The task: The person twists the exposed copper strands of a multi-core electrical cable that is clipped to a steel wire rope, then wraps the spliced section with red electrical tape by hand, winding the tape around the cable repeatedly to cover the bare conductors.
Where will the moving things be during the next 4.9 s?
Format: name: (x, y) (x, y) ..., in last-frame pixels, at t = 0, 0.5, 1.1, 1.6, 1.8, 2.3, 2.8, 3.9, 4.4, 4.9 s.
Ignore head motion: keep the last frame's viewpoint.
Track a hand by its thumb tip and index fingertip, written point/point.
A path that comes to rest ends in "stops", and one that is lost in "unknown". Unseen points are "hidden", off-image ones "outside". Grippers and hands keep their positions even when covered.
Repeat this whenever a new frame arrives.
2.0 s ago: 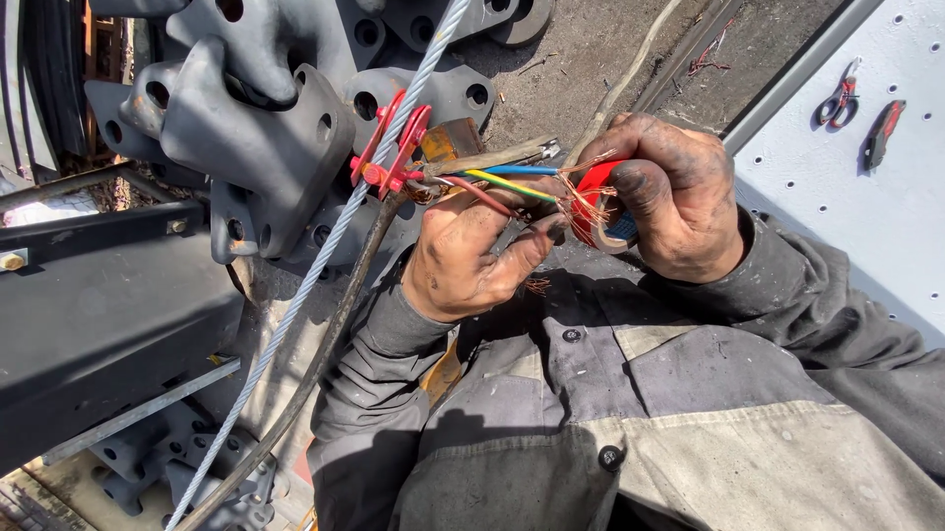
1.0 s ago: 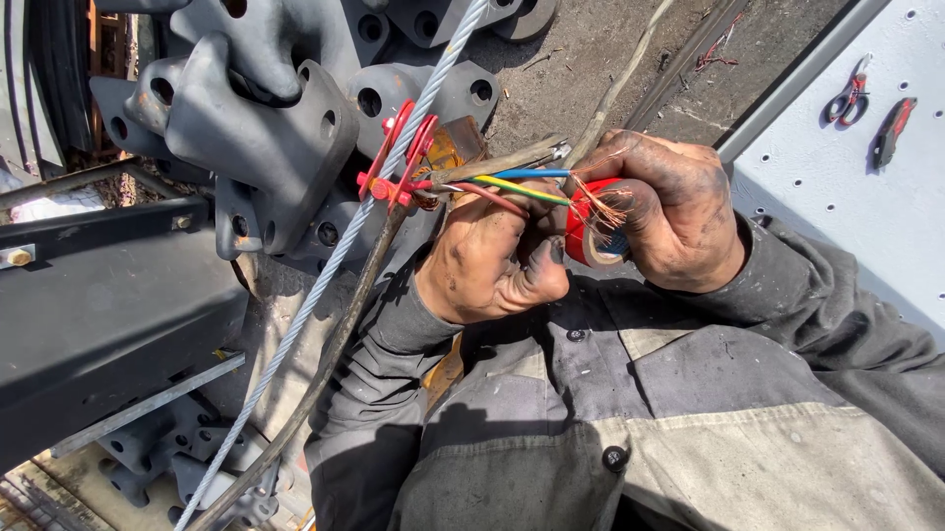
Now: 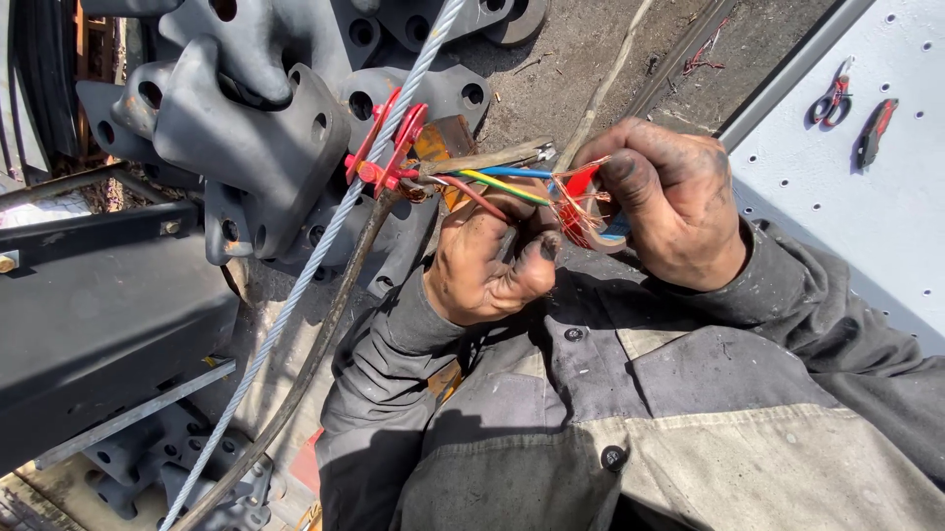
red electrical tape roll: (589, 205) (606, 185) (569, 195) (584, 185) (550, 197) (579, 161) (551, 237) (504, 167) (473, 181) (457, 192)
multi-core cable with stripped coloured wires: (484, 181) (495, 174) (455, 139) (433, 163) (426, 171) (475, 173) (455, 160) (452, 149) (460, 159) (477, 148)
left hand: (541, 238)/(543, 204) (575, 210)/(573, 177) (519, 179)/(508, 156) (514, 215)/(493, 189) (500, 213)/(478, 186) (525, 234)/(470, 162) (458, 236)/(448, 208) (465, 221)/(474, 213) (476, 220)/(483, 197) (507, 217)/(496, 179)
right hand: (607, 159)/(579, 174) (628, 133)/(601, 144) (553, 260)/(579, 199) (573, 221)/(594, 200) (550, 208)/(523, 152) (565, 193)/(574, 140) (582, 282)/(578, 251) (513, 188)/(520, 165) (493, 177)/(501, 157) (491, 172)/(534, 143)

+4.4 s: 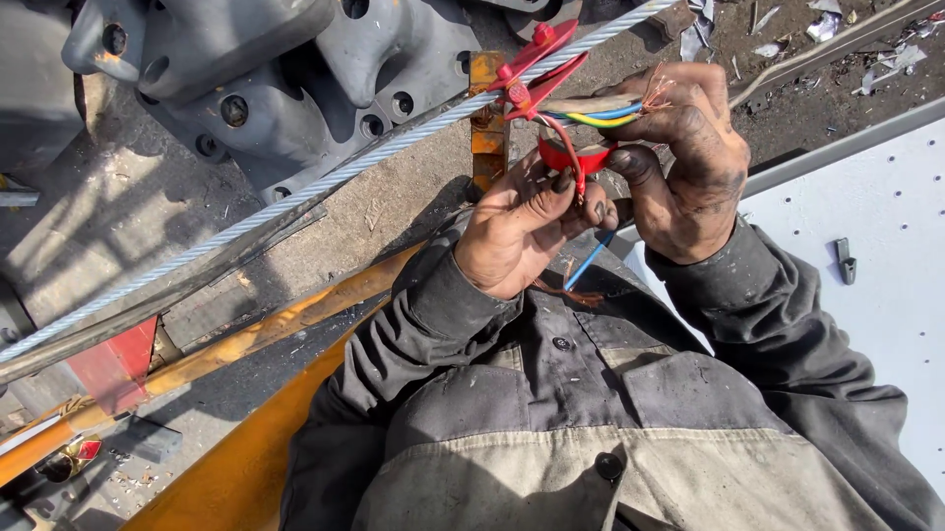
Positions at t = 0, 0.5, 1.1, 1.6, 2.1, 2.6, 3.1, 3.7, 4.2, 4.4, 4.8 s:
red electrical tape roll: (577, 148) (539, 152) (587, 210) (725, 215) (696, 163) (588, 208) (611, 240) (677, 169) (614, 200) (617, 203) (603, 225)
multi-core cable with stripped coloured wires: (579, 119) (587, 117) (598, 125) (630, 149) (638, 154) (612, 151) (616, 150) (612, 166) (613, 142) (620, 131) (620, 128)
left hand: (561, 188)/(580, 169) (579, 200)/(587, 157) (583, 188)/(588, 151) (649, 208)/(649, 147) (667, 190)/(671, 164) (636, 182)/(646, 146) (631, 178)/(641, 147) (647, 193)/(661, 162) (628, 159)/(655, 125) (639, 147)/(668, 114) (638, 167)/(632, 151)
right hand: (599, 154)/(616, 138) (592, 148)/(645, 140) (619, 209)/(615, 187) (698, 200)/(770, 196) (671, 159)/(693, 121) (601, 196)/(612, 178) (614, 234)/(669, 202) (659, 164)/(639, 170) (627, 176)/(630, 139) (598, 228)/(632, 211) (603, 239)/(610, 239)

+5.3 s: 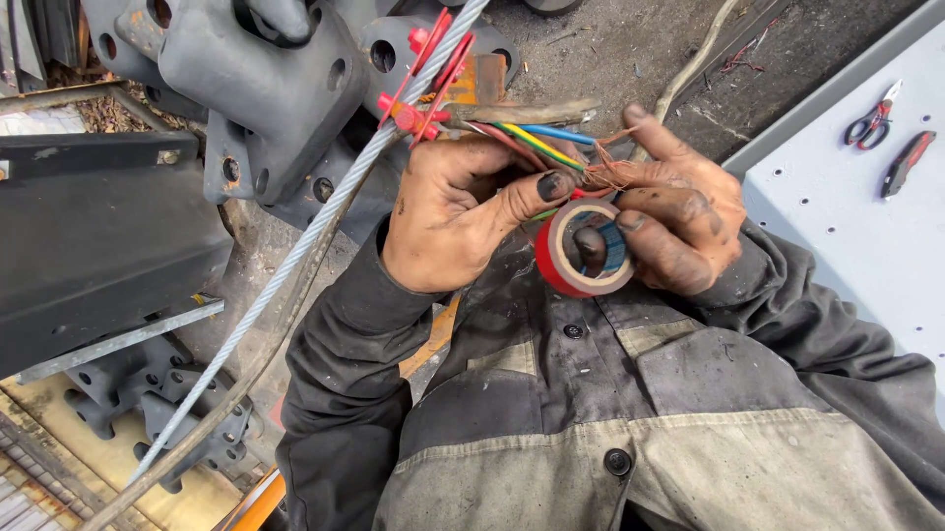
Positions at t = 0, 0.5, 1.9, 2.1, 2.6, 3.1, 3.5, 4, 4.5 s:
red electrical tape roll: (585, 249) (653, 149) (634, 135) (551, 196) (570, 219) (555, 163) (548, 227) (611, 138) (547, 198)
multi-core cable with stripped coloured wires: (527, 140) (542, 165) (515, 150) (512, 148) (496, 107) (475, 147) (484, 125) (486, 160) (492, 127)
left hand: (557, 192)/(568, 171) (572, 196)/(576, 166) (573, 182)/(570, 157) (575, 170)/(579, 137) (547, 144)/(536, 126) (538, 162)/(547, 148) (534, 147)/(526, 114) (553, 178)/(542, 153) (542, 153)/(537, 123)
right hand: (600, 235)/(633, 230) (633, 167)/(656, 93) (614, 136)/(635, 85) (560, 159)/(551, 141) (566, 225)/(580, 190) (557, 173)/(541, 144) (575, 187)/(575, 171) (601, 128)/(638, 93) (584, 177)/(587, 95)

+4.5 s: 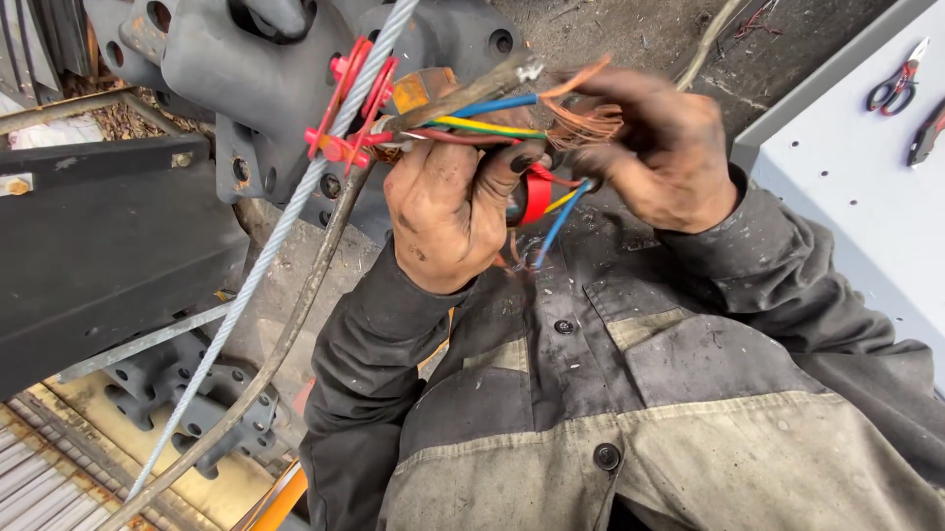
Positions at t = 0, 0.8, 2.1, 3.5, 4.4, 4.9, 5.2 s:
red electrical tape roll: (530, 195) (604, 130) (579, 241) (574, 163) (517, 171) (617, 133) (568, 123)
multi-core cable with stripped coloured wires: (470, 125) (439, 150) (468, 119) (470, 106) (522, 107) (505, 77) (517, 86)
left hand: (523, 149)/(514, 119) (516, 168)/(509, 150) (527, 139)/(527, 120) (528, 186)/(512, 147) (570, 177)/(522, 142) (572, 169)/(554, 155) (567, 178)/(567, 138)
right hand: (573, 169)/(570, 84) (593, 121)/(598, 100) (578, 237)/(591, 215) (597, 228)/(581, 145) (558, 135)/(577, 122) (655, 155)/(644, 112) (605, 78)/(593, 66)

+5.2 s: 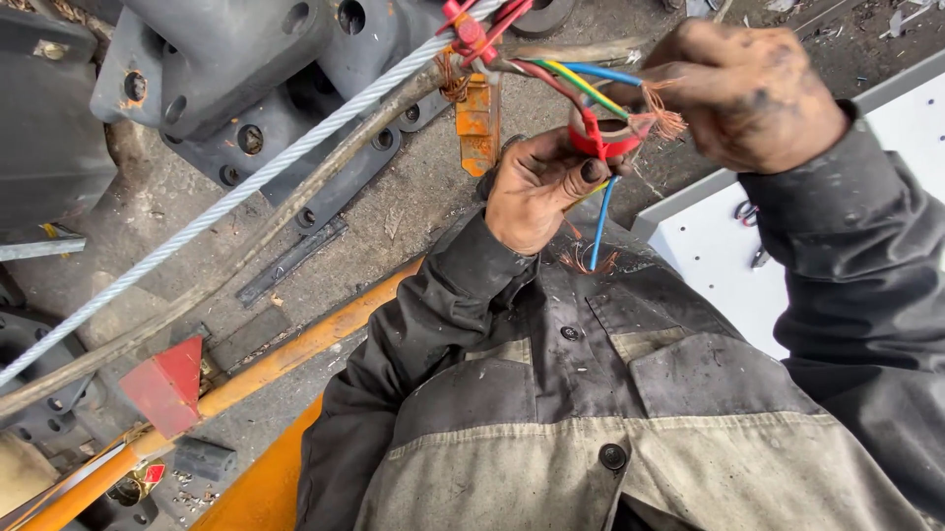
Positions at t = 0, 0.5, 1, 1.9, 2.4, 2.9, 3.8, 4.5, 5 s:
red electrical tape roll: (605, 130) (565, 138) (646, 191) (610, 201) (664, 156) (583, 200) (588, 219) (622, 147) (572, 171)
multi-core cable with stripped coloured wires: (573, 81) (579, 101) (591, 74) (589, 102) (569, 112) (570, 103) (583, 105) (606, 97) (593, 89)
left hand: (597, 179)/(606, 142) (598, 187)/(597, 132) (626, 184)/(632, 155) (604, 182)/(620, 165) (619, 211)/(635, 197) (614, 195)/(606, 170) (607, 214)/(596, 185) (639, 212)/(663, 211) (613, 203)/(631, 176)
right hand: (644, 99)/(636, 86) (668, 150)/(654, 119) (687, 175)/(671, 165) (602, 267)/(627, 198) (706, 169)/(699, 130) (644, 219)/(657, 169) (666, 151)/(667, 120) (611, 133)/(587, 104) (661, 119)/(676, 77)

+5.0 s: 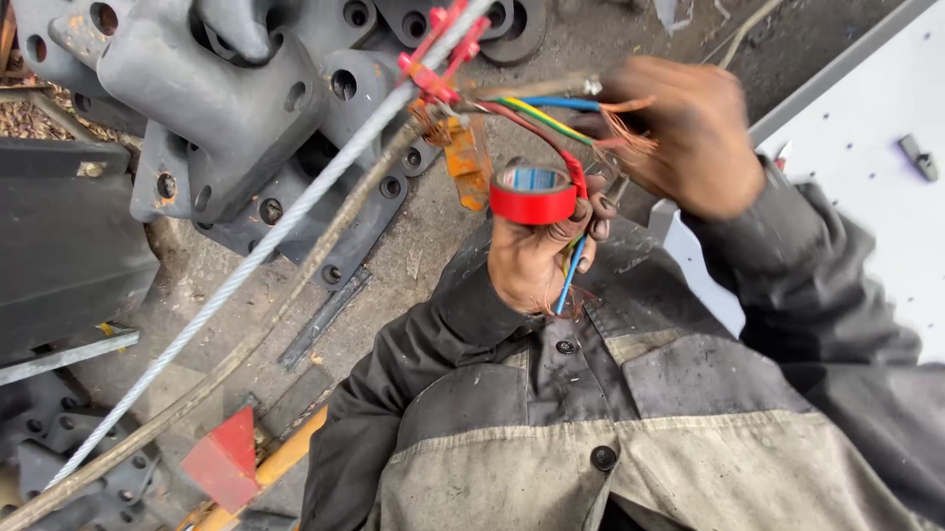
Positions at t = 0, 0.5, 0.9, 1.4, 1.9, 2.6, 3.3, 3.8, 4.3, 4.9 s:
red electrical tape roll: (533, 193) (638, 244) (550, 188) (577, 239) (544, 185) (583, 251) (531, 219) (645, 240) (531, 225) (630, 186)
multi-core cable with stripped coloured wires: (539, 117) (544, 117) (542, 116) (544, 112) (544, 117) (572, 141) (562, 139) (565, 152) (563, 125) (554, 134)
left hand: (575, 218)/(590, 189) (593, 245)/(588, 209) (594, 238)/(637, 190) (586, 235)/(581, 212) (579, 238)/(597, 230) (588, 238)/(590, 209) (586, 238)/(595, 205) (590, 258)/(595, 244) (582, 237)/(586, 225) (578, 243)/(594, 237)
right hand: (609, 134)/(613, 95) (629, 227)/(655, 186) (622, 167)/(498, 110) (599, 254)/(604, 232) (569, 184)/(521, 123) (612, 246)/(613, 238) (610, 145)/(606, 131) (634, 229)/(665, 194) (591, 161)/(581, 129) (612, 166)/(635, 132)

